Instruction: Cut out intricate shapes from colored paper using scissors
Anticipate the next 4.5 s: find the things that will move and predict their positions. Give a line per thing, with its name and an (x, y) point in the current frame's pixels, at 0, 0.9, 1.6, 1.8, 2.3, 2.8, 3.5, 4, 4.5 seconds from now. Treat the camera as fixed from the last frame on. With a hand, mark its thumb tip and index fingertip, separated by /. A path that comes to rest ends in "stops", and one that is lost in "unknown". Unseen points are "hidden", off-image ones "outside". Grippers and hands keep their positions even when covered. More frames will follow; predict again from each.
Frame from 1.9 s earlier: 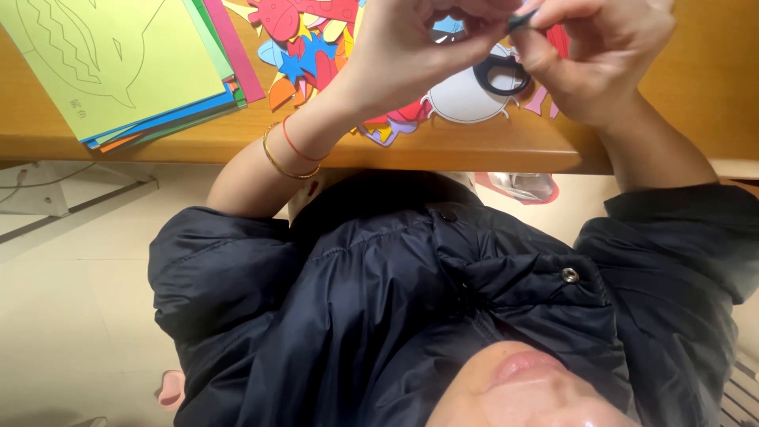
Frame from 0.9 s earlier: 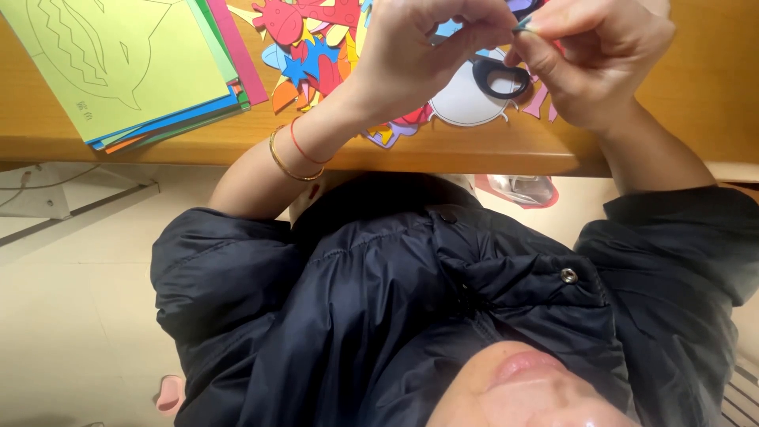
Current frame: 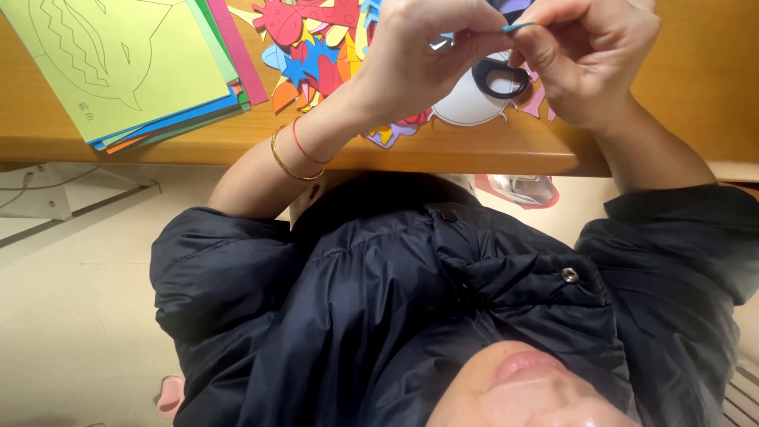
small blue paper piece: (517, 27) (522, 35) (513, 8) (515, 6) (508, 20) (509, 15) (517, 7) stops
left hand: (514, 33)/(500, 49) (501, 15)/(511, 49) (505, 20)/(506, 20) (505, 21)/(506, 20) (498, 5)/(489, 31) (493, 0)/(490, 27) (509, 18)/(502, 25) stops
right hand: (522, 31)/(521, 29) (538, 17)/(536, 33) (507, 25)/(519, 25) (517, 17)/(517, 29) (514, 22)/(509, 32) (524, 16)/(519, 25) unknown

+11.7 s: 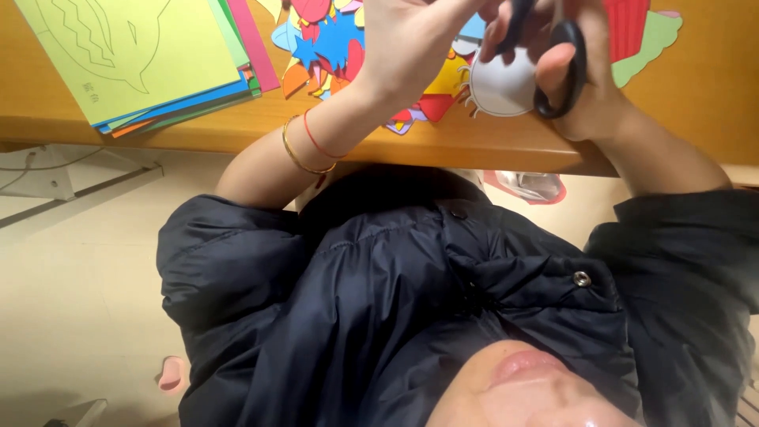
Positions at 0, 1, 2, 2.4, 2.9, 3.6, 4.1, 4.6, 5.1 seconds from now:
black-handled scissors: (543, 42) (525, 39) stops
left hand: outside/(487, 43) outside/(489, 22) outside/(488, 31) outside/(496, 27) outside/(493, 32) outside/(488, 30) stops
right hand: (561, 65)/outside (530, 80)/(492, 11) (537, 81)/outside (534, 82)/outside (536, 82)/outside (537, 85)/(488, 2) (537, 84)/(487, 7) (533, 84)/(485, 8) (529, 82)/(484, 10)

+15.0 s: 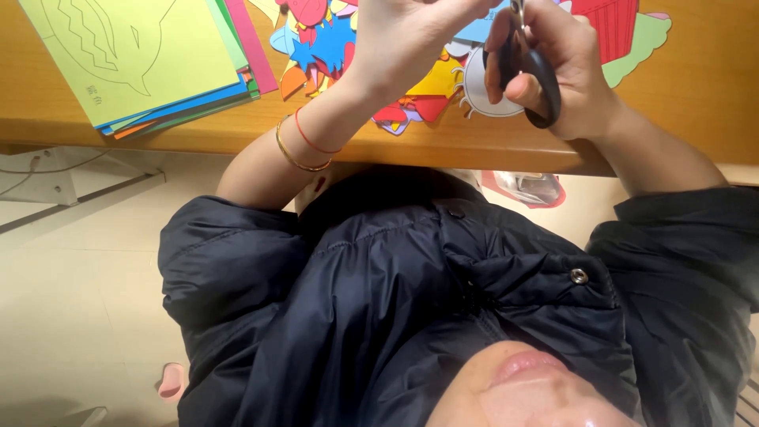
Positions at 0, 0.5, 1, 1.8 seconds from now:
left hand: outside/(433, 10) outside/(430, 15) outside/(477, 27) outside/(481, 42)

